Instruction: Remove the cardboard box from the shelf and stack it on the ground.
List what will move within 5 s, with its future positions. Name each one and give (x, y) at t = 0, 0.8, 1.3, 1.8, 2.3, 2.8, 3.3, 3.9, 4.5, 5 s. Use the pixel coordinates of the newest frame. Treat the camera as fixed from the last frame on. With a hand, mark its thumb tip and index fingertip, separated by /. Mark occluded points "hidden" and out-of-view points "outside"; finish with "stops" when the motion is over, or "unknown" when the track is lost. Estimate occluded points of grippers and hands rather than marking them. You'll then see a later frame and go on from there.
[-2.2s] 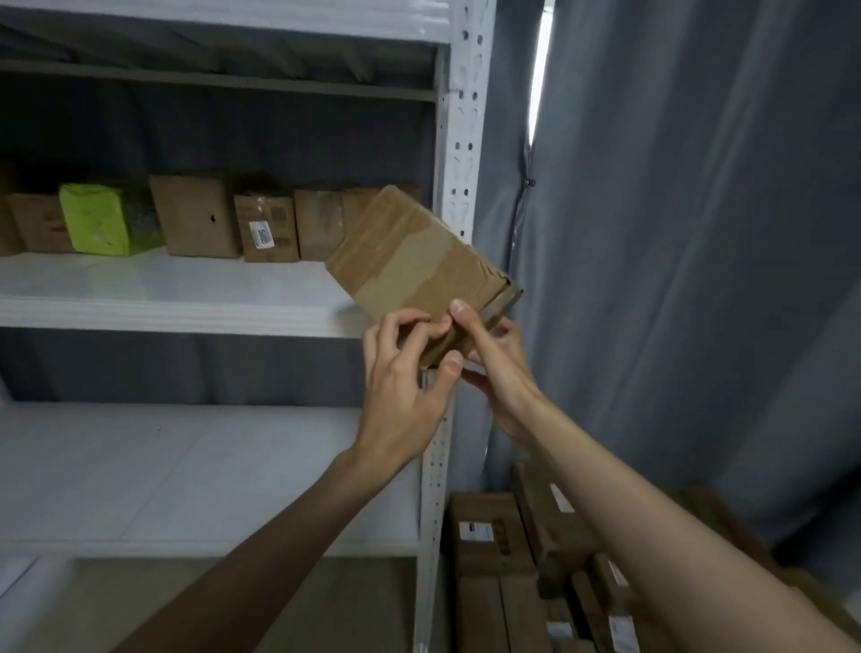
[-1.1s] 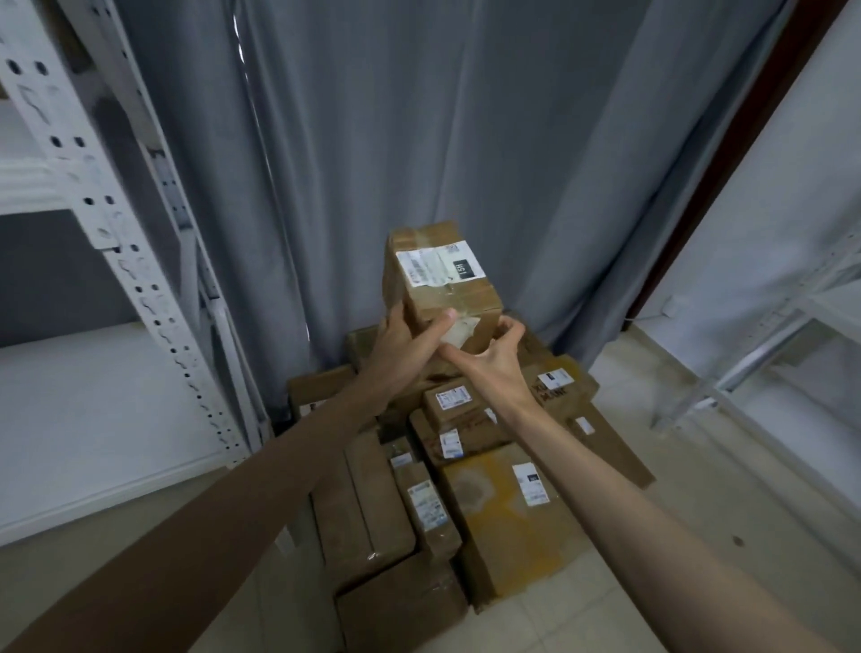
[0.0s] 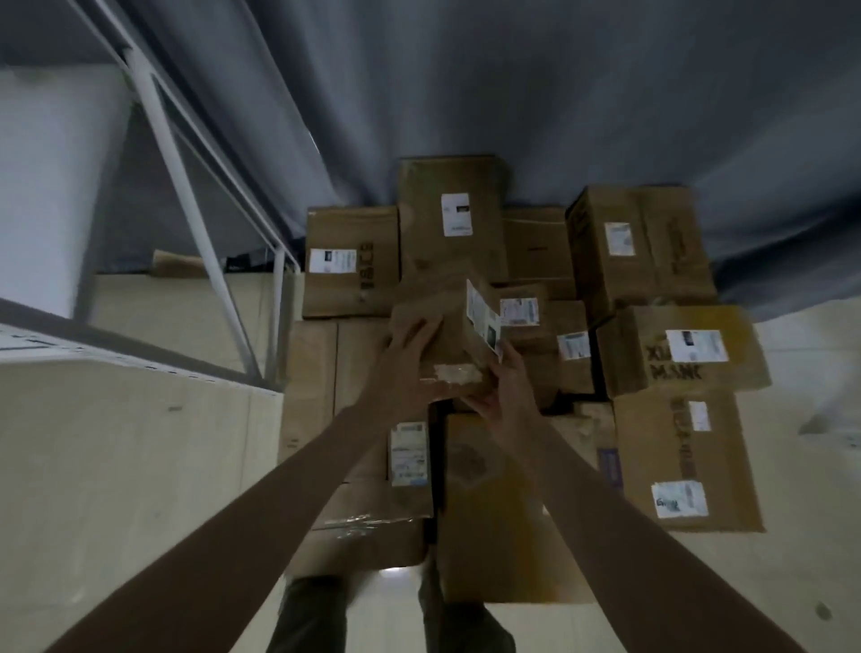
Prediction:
left hand: (457, 381)/(432, 317) (432, 365)/(433, 345) (417, 373)/(416, 352) (301, 385)/(311, 360) outside unknown
right hand: (489, 357)/(495, 341) (448, 346)/(448, 346) (445, 358)/(453, 341) (348, 376)/(348, 355) outside unknown

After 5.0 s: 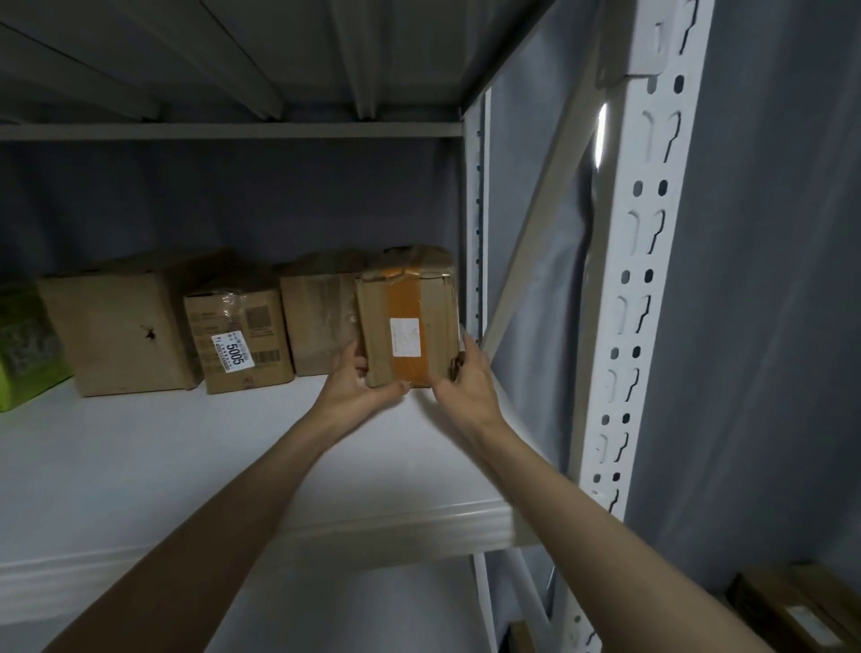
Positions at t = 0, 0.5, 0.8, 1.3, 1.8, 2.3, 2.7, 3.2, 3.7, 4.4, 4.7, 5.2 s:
cardboard box with orange tape: (409, 320) (410, 335) (388, 371) (285, 636) hidden hidden hidden outside outside outside outside outside
left hand: (414, 382)/(371, 336) (431, 406)/(372, 350) (428, 446)/(339, 373) outside unknown
right hand: (413, 353)/(451, 323) (458, 336)/(461, 340) (455, 376)/(451, 380) outside/(432, 624) unknown

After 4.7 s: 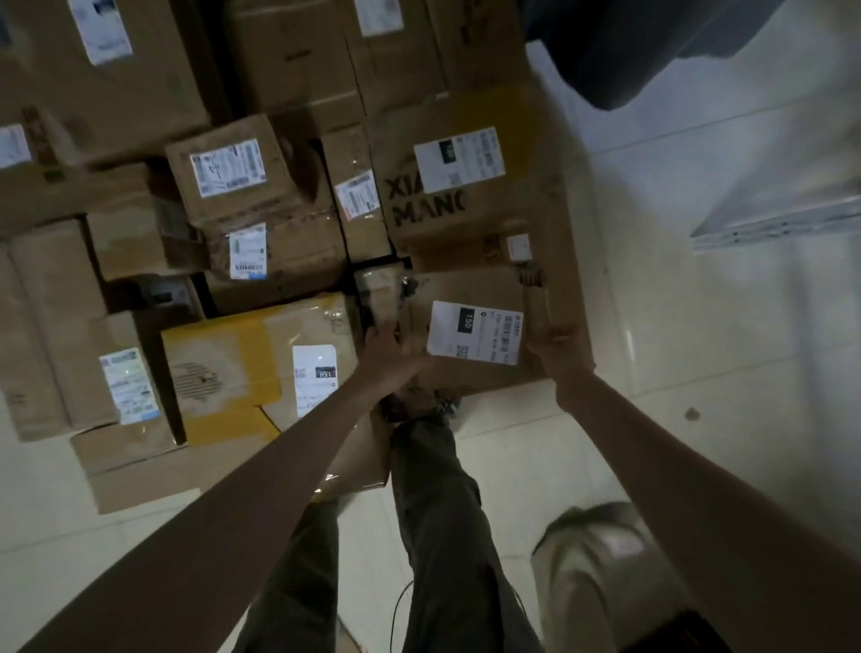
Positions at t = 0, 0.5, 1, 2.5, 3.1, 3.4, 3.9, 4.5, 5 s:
cardboard box with orange tape: (471, 327) (467, 289) stops
left hand: (441, 355)/(411, 328) (446, 327)/(413, 295) (203, 380)/(203, 302) unknown
right hand: (526, 347)/(542, 334) (512, 318)/(510, 296) (330, 334)/(321, 299) unknown

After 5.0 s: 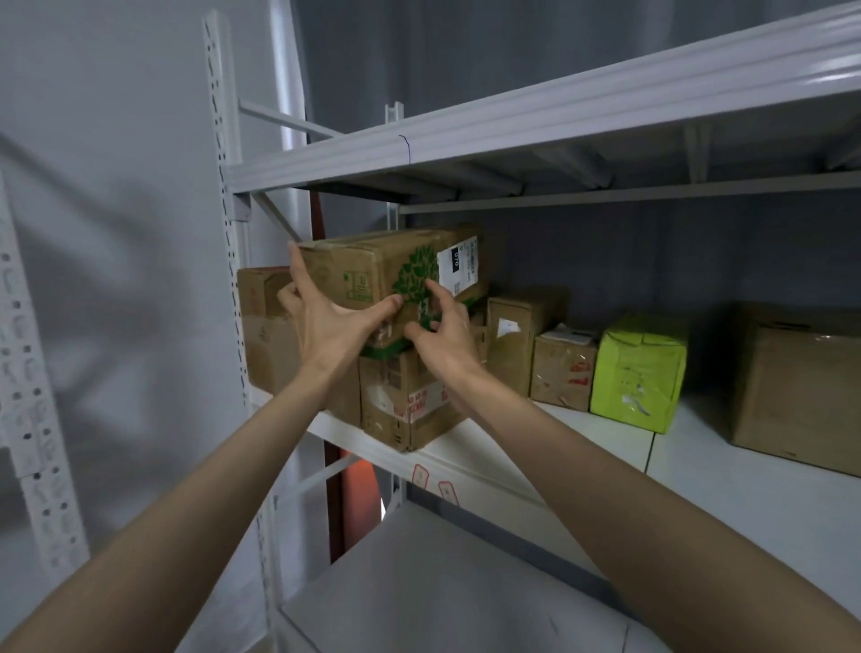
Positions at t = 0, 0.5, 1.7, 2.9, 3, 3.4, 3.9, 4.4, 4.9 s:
long box with green tree print: (393, 283) (477, 285) outside hidden hidden hidden hidden hidden hidden
left hand: (401, 300)/(295, 240) (434, 304)/(338, 251) outside unknown
right hand: (405, 318)/(428, 277) (561, 257)/(607, 282) unknown

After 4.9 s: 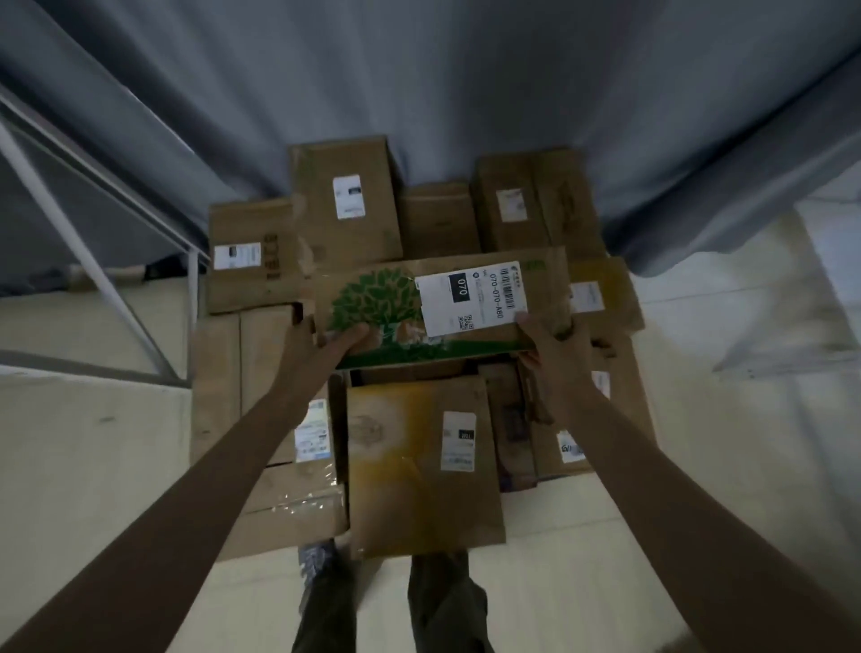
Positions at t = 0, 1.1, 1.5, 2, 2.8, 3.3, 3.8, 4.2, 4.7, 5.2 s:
long box with green tree print: (441, 308) (412, 351) (403, 349) stops
left hand: (363, 331)/(351, 317) (375, 374)/(361, 355) (320, 378)/(300, 338) outside unknown
right hand: (515, 312)/(548, 309) (456, 366)/(465, 359) (382, 349)/(404, 317) outside unknown

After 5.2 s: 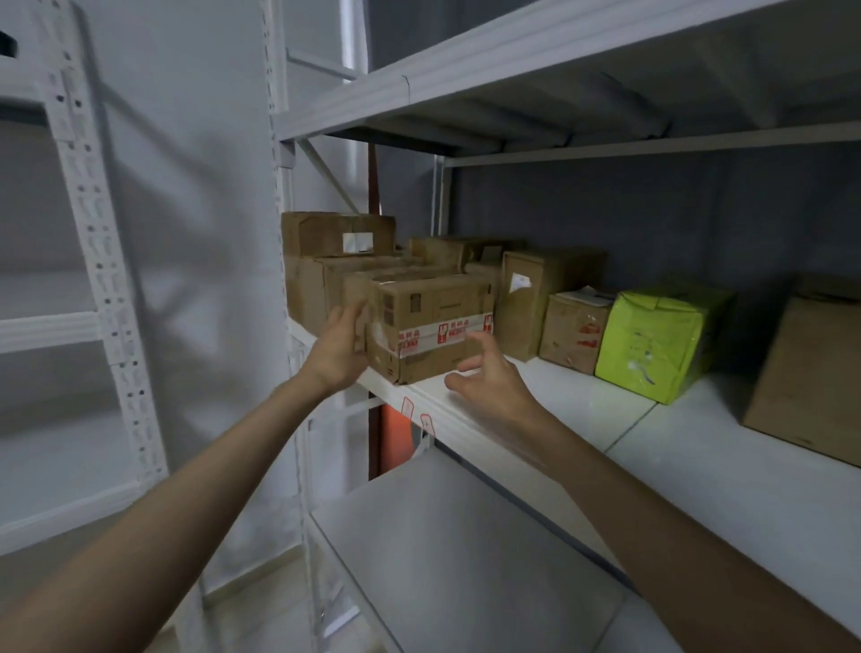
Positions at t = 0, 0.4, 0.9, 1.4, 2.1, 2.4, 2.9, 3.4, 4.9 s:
box with red and white fragile tape: (430, 326) (434, 325) (468, 335) (597, 406) outside hidden hidden hidden hidden
left hand: (372, 354)/(374, 299) (405, 309)/(385, 267) (460, 336)/(404, 277) (529, 398)/(484, 379) outside unknown
right hand: (444, 374)/(463, 329) (427, 356)/(440, 328) (475, 373)/(492, 335) (682, 467)/(712, 424) outside unknown

